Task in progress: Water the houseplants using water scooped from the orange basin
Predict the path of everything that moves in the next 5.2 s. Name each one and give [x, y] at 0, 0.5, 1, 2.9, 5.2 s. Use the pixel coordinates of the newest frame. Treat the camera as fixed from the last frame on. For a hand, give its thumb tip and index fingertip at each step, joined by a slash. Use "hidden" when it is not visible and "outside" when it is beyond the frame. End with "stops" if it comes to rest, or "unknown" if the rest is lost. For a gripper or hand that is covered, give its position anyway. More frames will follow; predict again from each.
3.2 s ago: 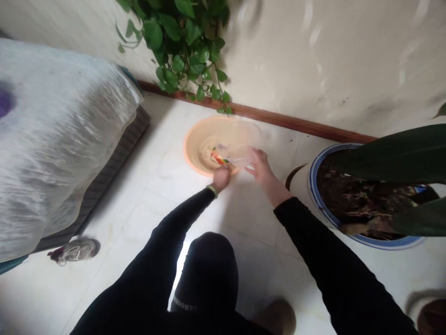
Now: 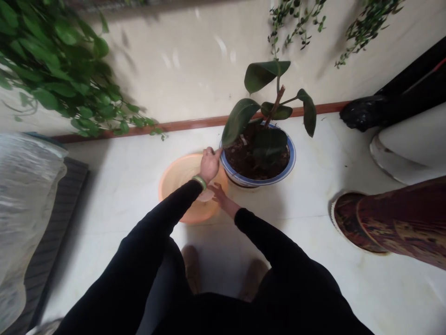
clear plastic bowl: hidden [205, 194] [225, 203] [294, 149] [311, 158]
left hand: [214, 157]/[220, 149] [232, 168]/[239, 170] [287, 165]/[288, 144] [259, 127]/[269, 133] [271, 124]/[277, 133]

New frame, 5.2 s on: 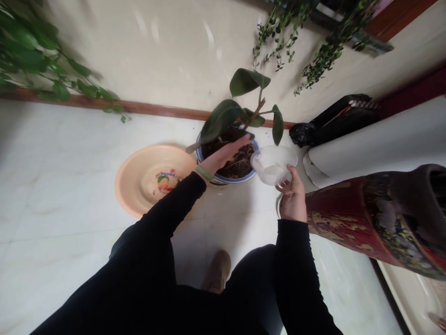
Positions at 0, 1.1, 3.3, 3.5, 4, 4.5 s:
clear plastic bowl: [274, 164] [279, 160] [253, 166] [251, 166] [252, 166] [256, 164]
left hand: [253, 131]/[252, 139] [245, 124]/[250, 141] [246, 122]/[248, 141] [245, 124]/[247, 143] stops
right hand: [290, 168]/[289, 169] [294, 164]/[292, 172] [269, 168]/[272, 171] stops

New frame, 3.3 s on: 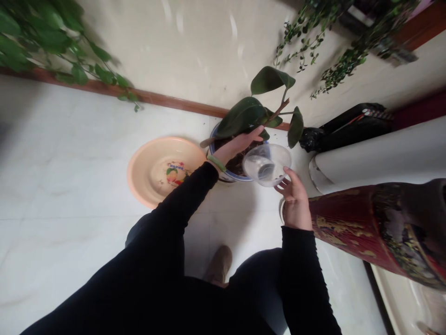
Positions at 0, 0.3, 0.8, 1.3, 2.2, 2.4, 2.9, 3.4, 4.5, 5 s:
clear plastic bowl: [267, 165] [266, 164] [266, 164] [269, 163] [274, 161] [271, 161] [272, 160] [262, 158] [273, 159] [270, 155]

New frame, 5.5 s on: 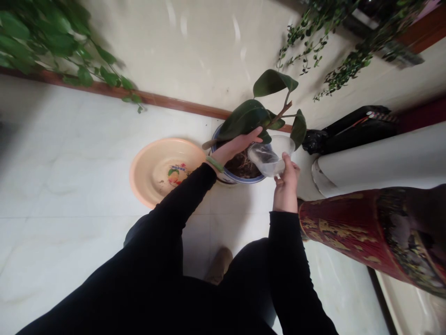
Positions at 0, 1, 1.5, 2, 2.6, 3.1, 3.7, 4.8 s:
clear plastic bowl: [271, 155] [283, 153] [283, 147] [283, 142] [283, 144] [283, 148] [277, 145] [277, 144]
left hand: [268, 123]/[263, 142] [269, 127]/[265, 138] [255, 130]/[258, 136] [245, 124]/[250, 129] stops
right hand: [283, 151]/[287, 161] [299, 150]/[297, 159] unknown

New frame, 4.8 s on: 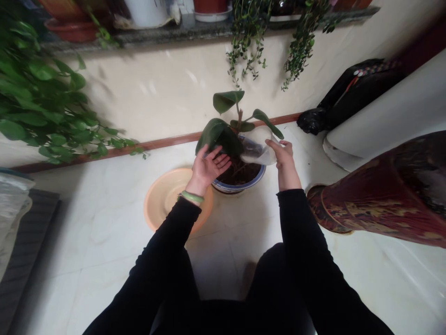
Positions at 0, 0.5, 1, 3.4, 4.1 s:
clear plastic bowl: [258, 145] [267, 154] [244, 178] [191, 140] [205, 141]
left hand: [209, 141]/[221, 144] [221, 152]/[222, 152] [221, 162]/[223, 162] [182, 131]/[179, 133] [201, 131]/[190, 130]
right hand: [265, 141]/[281, 142] [280, 148]/[284, 155] [261, 175]/[263, 181] [237, 114]/[229, 106] [245, 113]/[233, 104]

